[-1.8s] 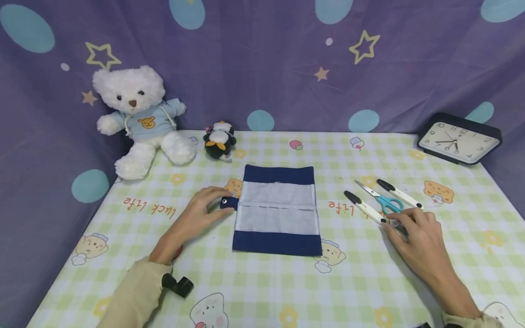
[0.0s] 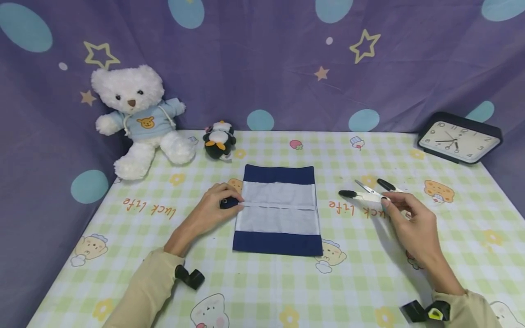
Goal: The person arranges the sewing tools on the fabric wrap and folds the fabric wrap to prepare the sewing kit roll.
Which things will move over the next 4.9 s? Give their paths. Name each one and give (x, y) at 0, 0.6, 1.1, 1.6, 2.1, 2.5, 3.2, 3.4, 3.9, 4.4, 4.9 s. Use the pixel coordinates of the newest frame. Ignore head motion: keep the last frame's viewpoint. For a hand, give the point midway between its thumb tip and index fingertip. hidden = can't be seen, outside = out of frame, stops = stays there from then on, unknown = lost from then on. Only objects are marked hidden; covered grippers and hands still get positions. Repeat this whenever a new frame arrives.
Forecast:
white thread snips with black cap: (361, 196) (353, 192) (344, 186) (329, 184) (312, 184) (304, 183) (289, 183) (287, 185) (283, 187) (279, 192) (277, 195)
right hand: (378, 198) (369, 183) (360, 175) (343, 171) (323, 168) (314, 165) (296, 165) (292, 165) (285, 168) (281, 172) (277, 175)

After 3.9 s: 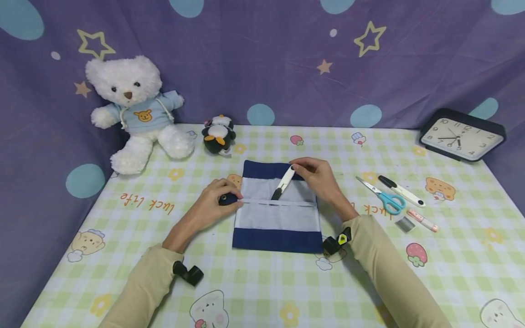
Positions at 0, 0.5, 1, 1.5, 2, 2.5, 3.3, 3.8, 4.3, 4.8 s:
white thread snips with black cap: (283, 184) (279, 189) (277, 192) (275, 196) (274, 199) (274, 201) stops
right hand: (286, 165) (281, 168) (277, 171) (273, 174) (270, 176) (269, 180) (267, 183) (266, 183) (269, 183) (291, 178)

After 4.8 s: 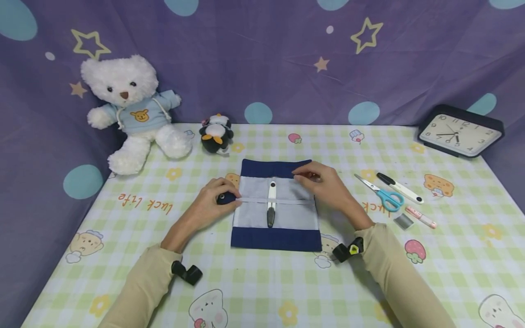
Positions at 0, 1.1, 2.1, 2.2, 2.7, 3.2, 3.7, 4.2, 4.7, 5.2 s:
white thread snips with black cap: (399, 187) (399, 187) (399, 187) (399, 187) (396, 186) (396, 185) (395, 183) (395, 179) (379, 172) (343, 170)
left hand: (235, 201) (235, 201) (235, 201) (235, 201) (235, 201) (235, 201) (235, 201) (244, 203) (249, 203) (252, 202)
right hand: (289, 176) (381, 179) (414, 195) (414, 195) (412, 198) (415, 196) (415, 189) (418, 177) (403, 167) (366, 162)

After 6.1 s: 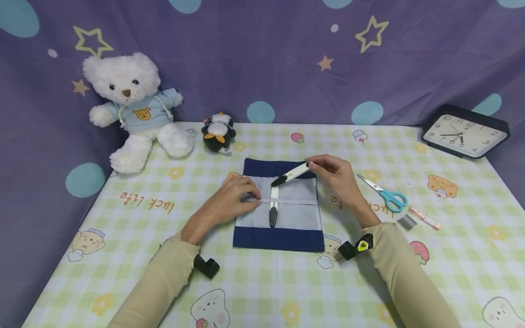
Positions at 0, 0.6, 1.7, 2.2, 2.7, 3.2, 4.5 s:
white thread snips with black cap: (290, 174) (277, 174) (271, 178) (269, 181) (268, 184) (267, 186) (266, 190)
right hand: (303, 163) (284, 156) (271, 158) (267, 162) (266, 164) (264, 166) (261, 171)

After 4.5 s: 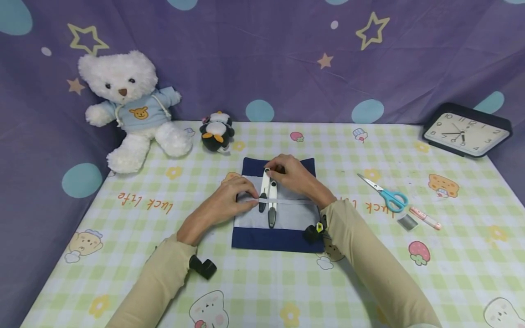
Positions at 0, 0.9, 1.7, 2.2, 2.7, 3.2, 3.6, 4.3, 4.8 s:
white thread snips with black cap: (265, 190) (264, 195) (264, 199) (262, 203) stops
left hand: (252, 201) (252, 201) (252, 201) (252, 201) (252, 201) (246, 199) (236, 200) stops
right hand: (260, 171) (258, 175) (257, 180) (257, 185) (256, 185) (263, 177) (288, 171) (357, 171) (388, 182)

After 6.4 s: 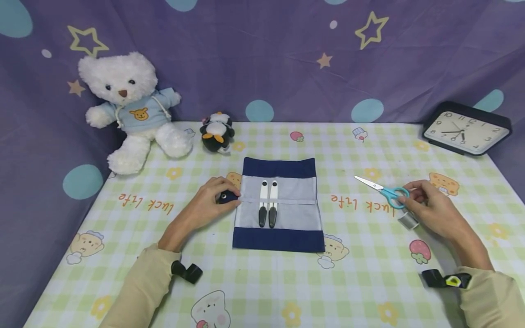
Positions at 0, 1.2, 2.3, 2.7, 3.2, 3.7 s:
scissors with light blue handles: (386, 191) (385, 180) (357, 174) (337, 176) (321, 178) (315, 175)
right hand: (396, 193) (398, 173) (369, 164) (349, 164) (331, 164) (322, 161)

